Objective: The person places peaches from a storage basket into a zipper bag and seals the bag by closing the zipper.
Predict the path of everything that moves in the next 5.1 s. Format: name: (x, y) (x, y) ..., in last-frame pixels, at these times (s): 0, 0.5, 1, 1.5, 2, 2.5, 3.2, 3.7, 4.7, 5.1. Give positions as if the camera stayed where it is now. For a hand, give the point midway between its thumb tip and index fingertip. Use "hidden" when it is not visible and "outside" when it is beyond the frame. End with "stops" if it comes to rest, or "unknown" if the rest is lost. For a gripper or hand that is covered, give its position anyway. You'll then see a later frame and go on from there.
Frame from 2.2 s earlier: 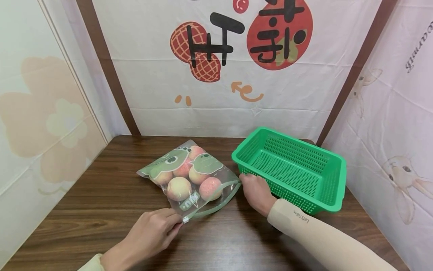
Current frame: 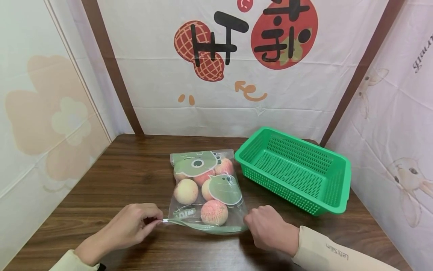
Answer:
right hand: (248, 228) (245, 230) (210, 223) (184, 220) (173, 220) (167, 222) (163, 224) (160, 222) (177, 227) (185, 228)

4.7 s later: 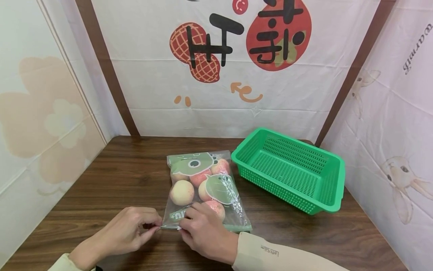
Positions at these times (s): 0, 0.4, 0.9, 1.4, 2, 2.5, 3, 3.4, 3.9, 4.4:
left hand: (151, 229) (152, 228) (151, 228) (150, 227) (148, 226) (145, 224) (140, 226) stops
right hand: (174, 229) (182, 229) (189, 229) (195, 228) (203, 226) (212, 225) (221, 229) (227, 230) (236, 228) (237, 229)

